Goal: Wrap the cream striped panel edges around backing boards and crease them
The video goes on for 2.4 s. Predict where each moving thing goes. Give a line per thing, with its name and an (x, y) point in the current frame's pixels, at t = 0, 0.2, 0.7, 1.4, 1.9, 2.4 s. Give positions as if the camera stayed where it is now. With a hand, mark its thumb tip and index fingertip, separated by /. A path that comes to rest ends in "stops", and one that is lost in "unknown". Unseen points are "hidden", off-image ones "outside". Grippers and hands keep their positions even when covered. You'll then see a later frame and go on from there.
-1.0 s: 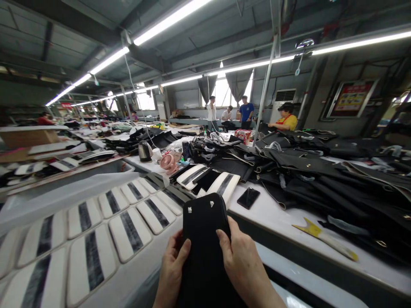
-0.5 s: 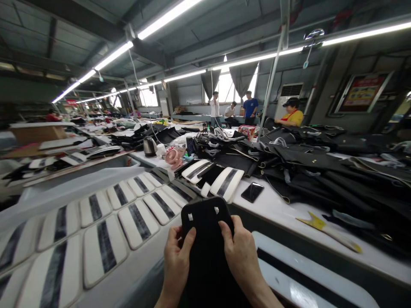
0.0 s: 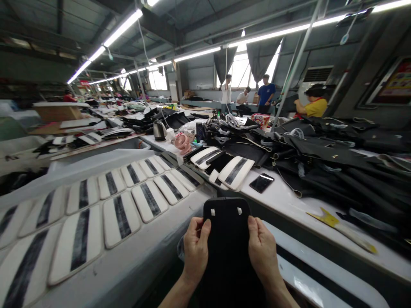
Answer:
black bag body with cream lining: (226, 255) (227, 254) (229, 247) (237, 244) (211, 243) (227, 251)
left hand: (207, 223)/(207, 230) (209, 222)/(208, 228) (214, 211)/(208, 224) (219, 206)/(214, 210) (216, 217)/(210, 217) (195, 259)/(195, 236)
right hand: (250, 218)/(250, 234) (251, 219)/(251, 236) (255, 217)/(249, 225) (260, 218)/(259, 236) (248, 251)/(244, 249) (260, 229)/(252, 221)

